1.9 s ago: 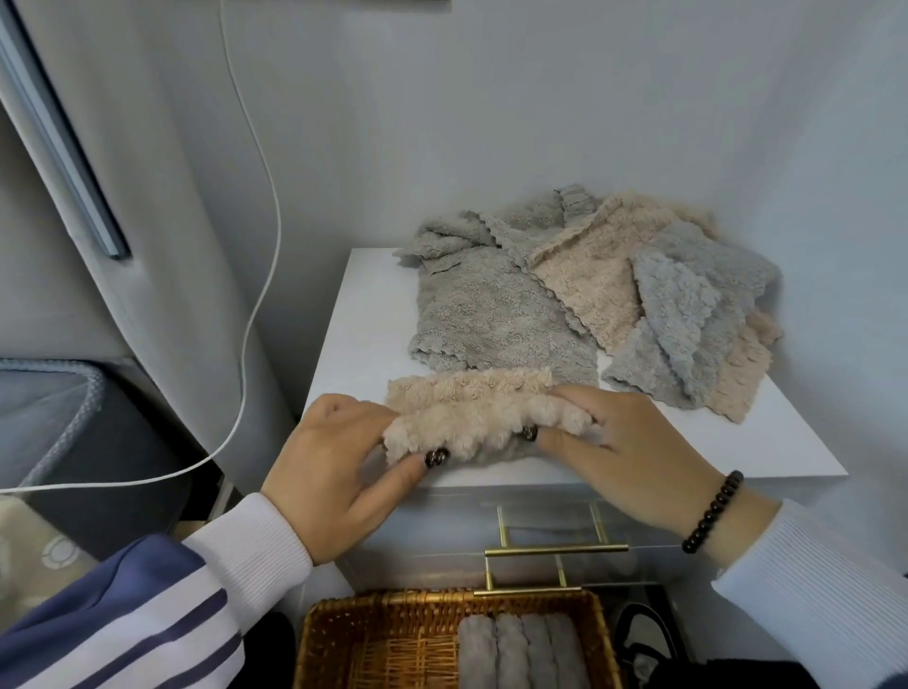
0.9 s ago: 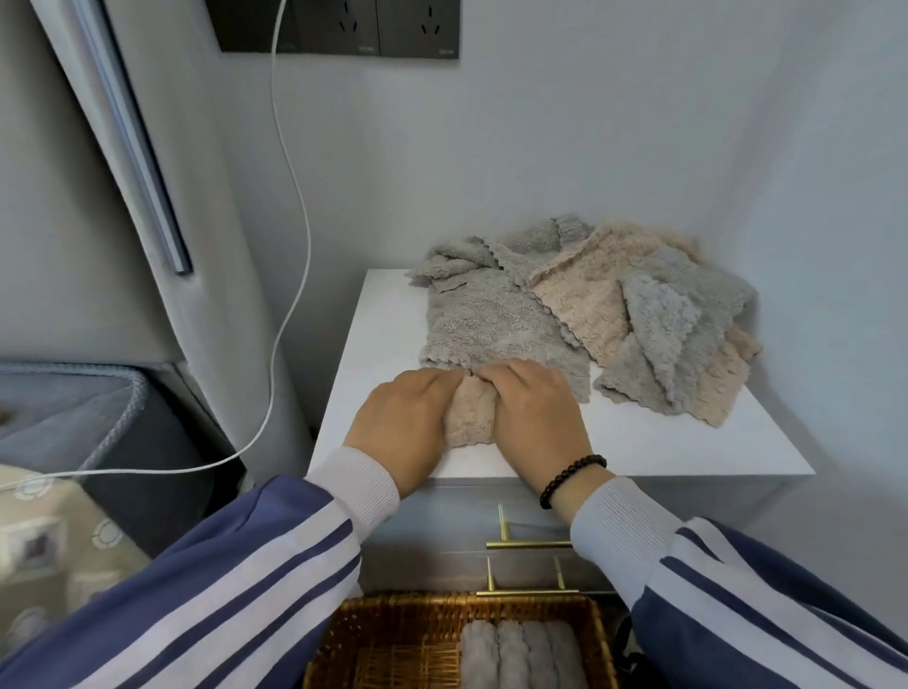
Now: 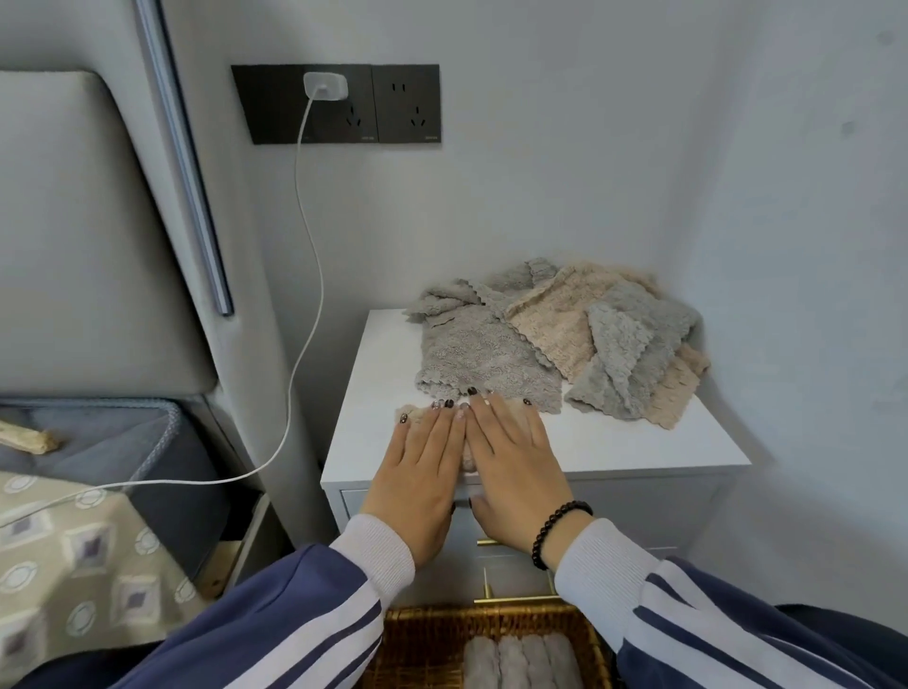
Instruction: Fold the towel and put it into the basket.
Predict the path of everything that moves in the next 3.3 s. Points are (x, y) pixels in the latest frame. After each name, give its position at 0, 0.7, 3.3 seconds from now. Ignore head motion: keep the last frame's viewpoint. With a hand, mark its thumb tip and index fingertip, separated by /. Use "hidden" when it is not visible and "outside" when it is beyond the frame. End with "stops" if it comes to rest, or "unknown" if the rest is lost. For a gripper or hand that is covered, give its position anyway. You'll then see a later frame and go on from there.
beige textured towel: (465, 438) (462, 448) outside
left hand: (443, 524)/(452, 424) (444, 496)/(426, 422) outside
right hand: (482, 525)/(476, 432) (477, 489)/(489, 413) outside

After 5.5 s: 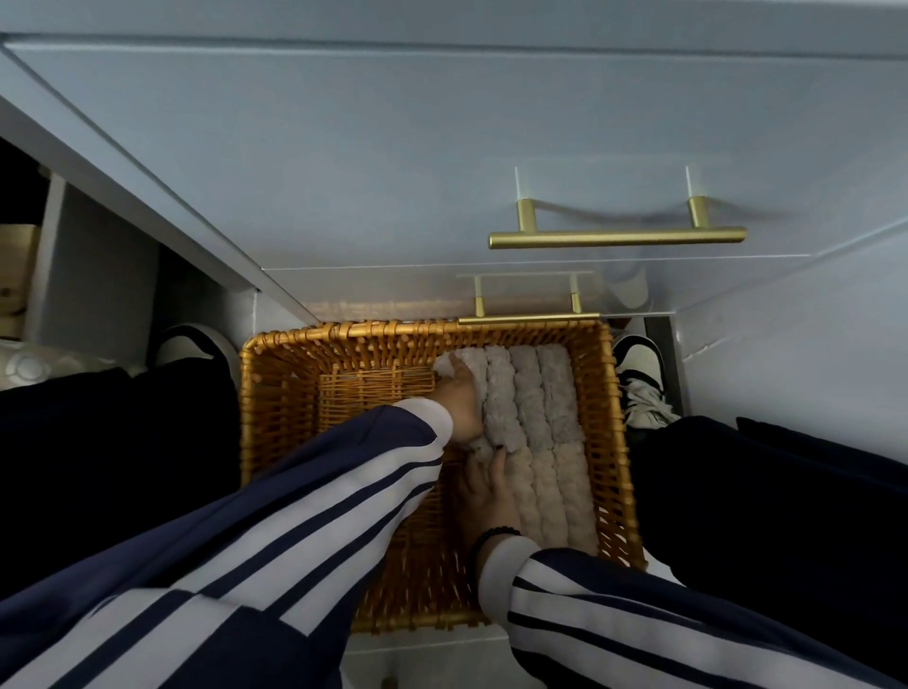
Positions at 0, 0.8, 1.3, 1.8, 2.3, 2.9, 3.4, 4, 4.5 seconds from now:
beige textured towel: (478, 480) (480, 483) (481, 480) (485, 551) (485, 551) (485, 551) hidden hidden hidden
left hand: (481, 406)/(450, 357) (533, 382)/(508, 375) (505, 341)/(486, 368) (477, 370)/(467, 390) (521, 322)/(502, 313) (490, 84)/(550, 28) unknown
right hand: (453, 526)/(443, 471) (471, 554)/(442, 524) (460, 569)/(436, 503) (547, 485)/(551, 465) (590, 485)/(574, 396) (783, 144)/(708, 37) unknown

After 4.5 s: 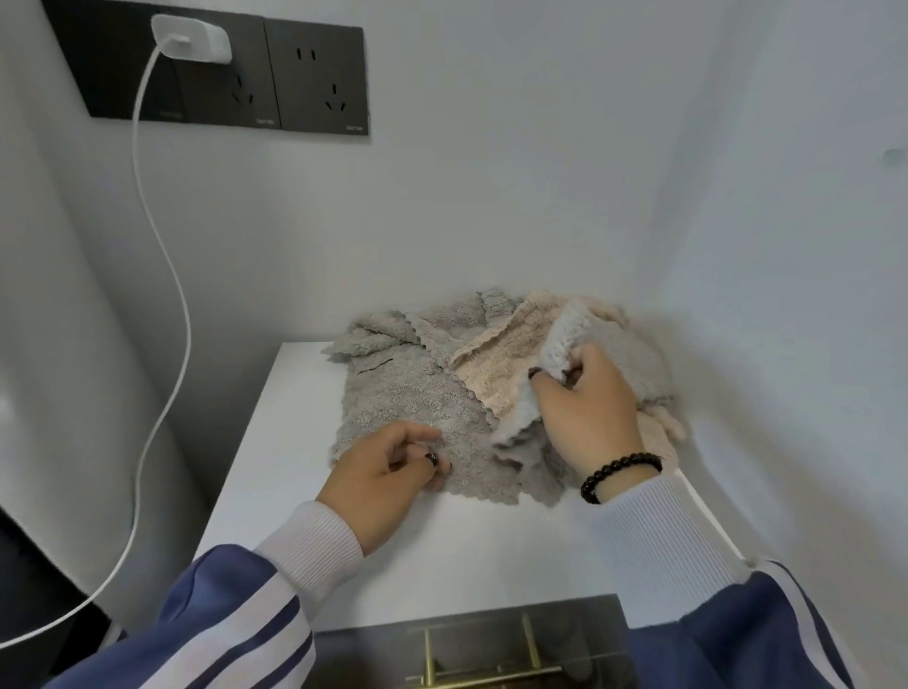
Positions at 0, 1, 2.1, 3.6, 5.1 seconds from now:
light gray textured towel: (585, 381) (354, 591) (283, 573) (334, 618) (398, 617)
darker gray scalloped towel: (418, 402) (418, 402) (403, 396) (384, 384) (384, 384)
left hand: (424, 458)/(444, 437) (314, 543)/(337, 536) (238, 417)/(267, 448) (217, 456)/(225, 477) (270, 570)/(316, 565)
right hand: (539, 366)/(557, 376) (393, 590)/(408, 421) (431, 454)/(449, 396) (445, 548)/(467, 529) (472, 571)/(466, 539)

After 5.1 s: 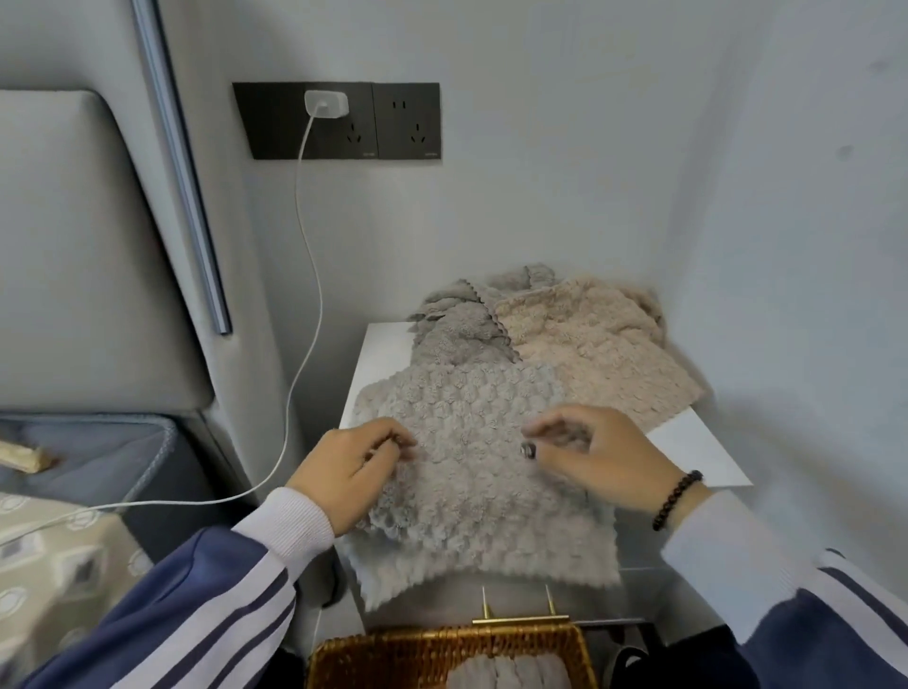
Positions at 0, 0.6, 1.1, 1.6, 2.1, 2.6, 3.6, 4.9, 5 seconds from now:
light gray textured towel: (475, 480) (466, 467) (465, 458) (465, 405) (469, 424) (466, 436) (485, 435) (470, 452) (472, 451)
left hand: (394, 443)/(420, 447) (417, 423)/(398, 382) (388, 404)/(378, 395) (357, 330)/(360, 321) (357, 390)/(365, 393) (377, 470)/(370, 410) (421, 430)/(408, 382) (446, 457)/(425, 396) (440, 453)/(411, 394)
right hand: (525, 451)/(520, 435) (500, 419)/(520, 373) (538, 378)/(541, 379) (540, 316)/(537, 318) (560, 371)/(560, 366) (583, 418)/(568, 412) (565, 391)/(551, 377) (496, 444)/(514, 393) (511, 437)/(536, 391)

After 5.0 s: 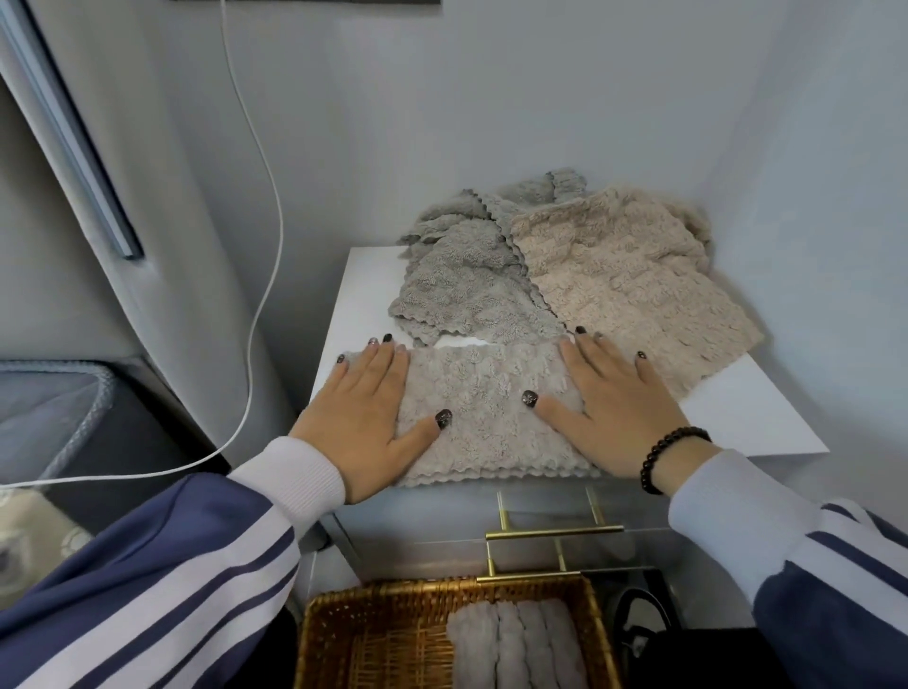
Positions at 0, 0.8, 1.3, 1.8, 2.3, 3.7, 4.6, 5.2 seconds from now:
light gray textured towel: (482, 409) (478, 407) (489, 379) (493, 352) (447, 427) (444, 407) (422, 466) (420, 445)
left hand: (444, 417)/(405, 337) (399, 376)/(389, 333) (379, 356)/(363, 345) (347, 362)/(345, 354) (342, 412)/(394, 337) (412, 381)/(435, 365) (377, 413)/(390, 408) (363, 377)/(340, 404)
right hand: (533, 394)/(561, 333) (547, 382)/(561, 333) (590, 325)/(598, 316) (637, 357)/(632, 339) (538, 476)/(503, 473) (504, 361)/(533, 331) (441, 426)/(464, 435) (449, 370)/(488, 399)

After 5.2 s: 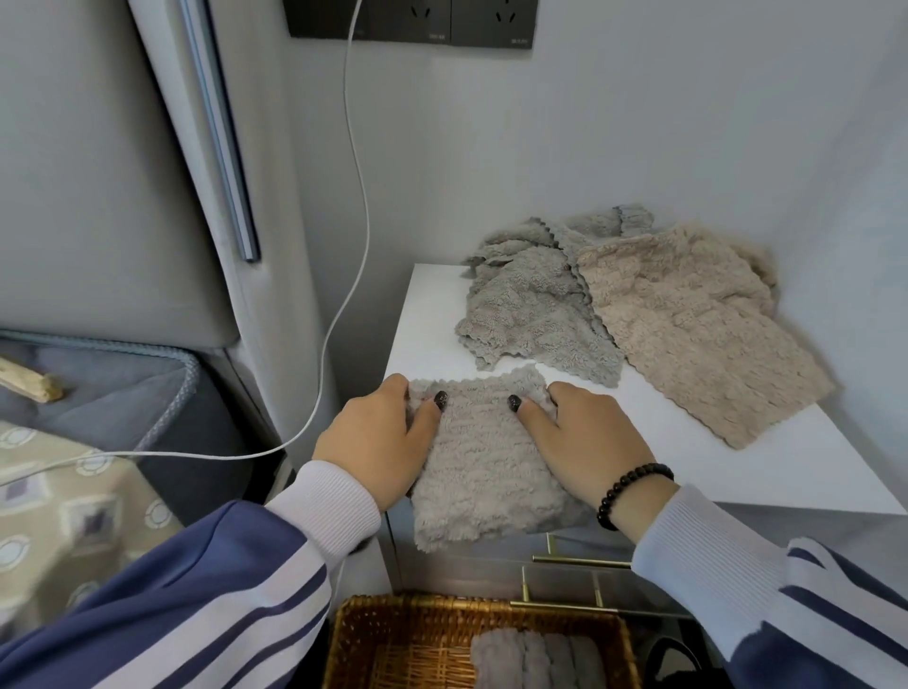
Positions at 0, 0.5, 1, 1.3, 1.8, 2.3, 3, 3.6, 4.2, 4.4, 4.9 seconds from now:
light gray textured towel: (482, 459) (498, 462) (529, 416) (508, 425) (505, 420) (511, 427) (522, 446) (528, 417) (512, 396) (511, 398) (523, 401)
left hand: (433, 388)/(408, 412) (460, 395)/(436, 387) (490, 393)/(499, 335) (495, 427)/(477, 370) (499, 424)/(484, 352) (484, 511)/(501, 408) (468, 503)/(484, 462) (485, 420)/(469, 414) (475, 362)/(448, 373) (475, 367)/(438, 368) (488, 411)/(504, 364)
right hand: (515, 389)/(551, 421) (519, 401)/(546, 403) (573, 370)/(554, 327) (522, 412)/(516, 365) (521, 418)/(511, 362) (536, 489)/(523, 403) (589, 511)/(555, 462) (578, 420)/(584, 399) (546, 358)/(568, 374) (543, 359)/(575, 362) (548, 369)/(555, 356)

